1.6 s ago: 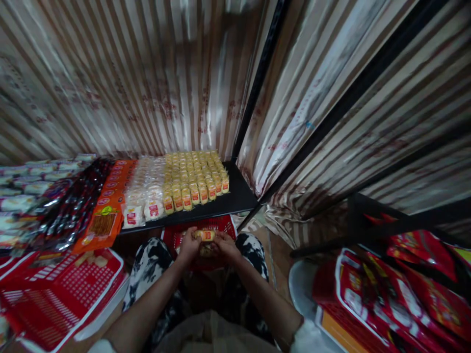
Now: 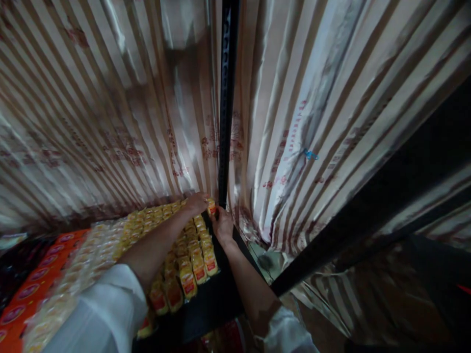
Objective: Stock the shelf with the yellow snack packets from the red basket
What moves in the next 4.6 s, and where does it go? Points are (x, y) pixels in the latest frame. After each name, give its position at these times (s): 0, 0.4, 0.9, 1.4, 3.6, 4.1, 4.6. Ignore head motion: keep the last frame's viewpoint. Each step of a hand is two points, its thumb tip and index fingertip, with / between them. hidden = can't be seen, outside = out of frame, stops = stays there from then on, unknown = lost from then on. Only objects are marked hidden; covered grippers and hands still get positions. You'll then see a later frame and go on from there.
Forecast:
yellow snack packet: (213, 209) (208, 210) (207, 208) (207, 211) (201, 206) stops
left hand: (206, 202)/(211, 200) (203, 205)/(207, 205) stops

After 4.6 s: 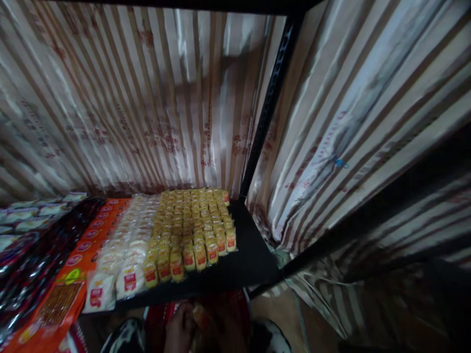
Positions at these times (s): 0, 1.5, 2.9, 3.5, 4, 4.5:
yellow snack packet: (200, 316) (228, 206) (227, 202) stops
right hand: (204, 313)/(203, 304) (231, 208)/(230, 202) (246, 225)/(245, 221) (196, 332)/(192, 318) (212, 326)/(205, 313) (209, 323)/(208, 322)

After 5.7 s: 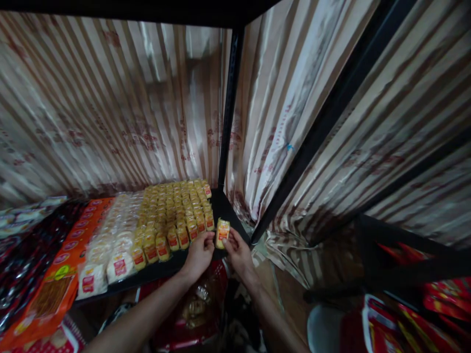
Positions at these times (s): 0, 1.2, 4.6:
yellow snack packet: (222, 233) (210, 194) (206, 196)
left hand: (212, 243)/(216, 236) (208, 192)/(211, 193) unknown
right hand: (223, 239)/(226, 227) (210, 197)/(209, 189) (196, 289)/(192, 279)

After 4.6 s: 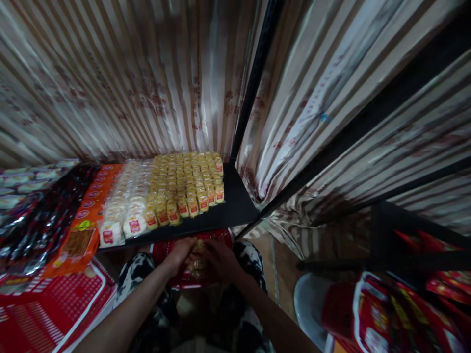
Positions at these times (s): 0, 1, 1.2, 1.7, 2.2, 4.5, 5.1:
yellow snack packet: (199, 248) (230, 168) (225, 170) stops
right hand: (206, 252)/(202, 243) (233, 171)/(231, 165) (228, 173)/(226, 168) (224, 174)/(224, 167) (223, 175)/(225, 166) (202, 245)/(198, 242) (219, 228)/(216, 219)

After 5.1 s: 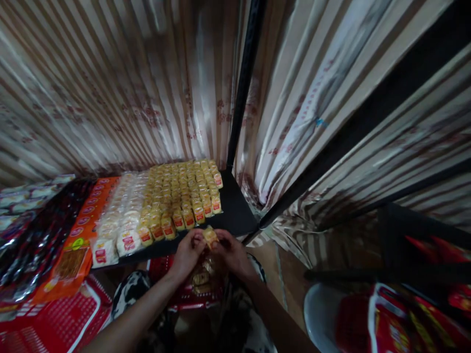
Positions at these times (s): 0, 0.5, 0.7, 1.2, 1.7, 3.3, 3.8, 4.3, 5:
yellow snack packet: (210, 235) (228, 186) (225, 184) (220, 183) stops
yellow snack packet: hidden hidden hidden hidden hidden hidden hidden (199, 267) (226, 225)
left hand: (207, 239)/(205, 234) (218, 186)/(225, 177) (215, 184)/(222, 178) stops
right hand: (214, 242)/(211, 233) (230, 188)/(230, 182) (227, 186)/(227, 180) (221, 185)/(221, 178) (221, 186)/(220, 176) (193, 269)/(188, 268) unknown

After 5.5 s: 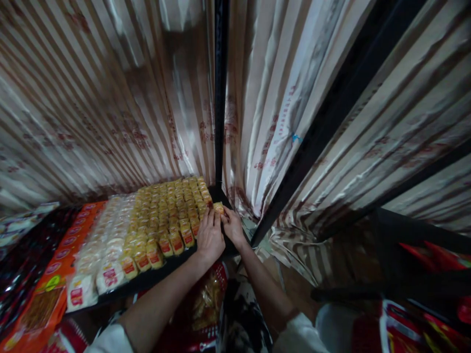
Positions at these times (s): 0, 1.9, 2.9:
left hand: (218, 232)/(219, 214) (175, 313)/(178, 308) (186, 304)/(186, 300)
right hand: (222, 215)/(220, 206) (186, 301)/(181, 299) (185, 311)/(181, 304)

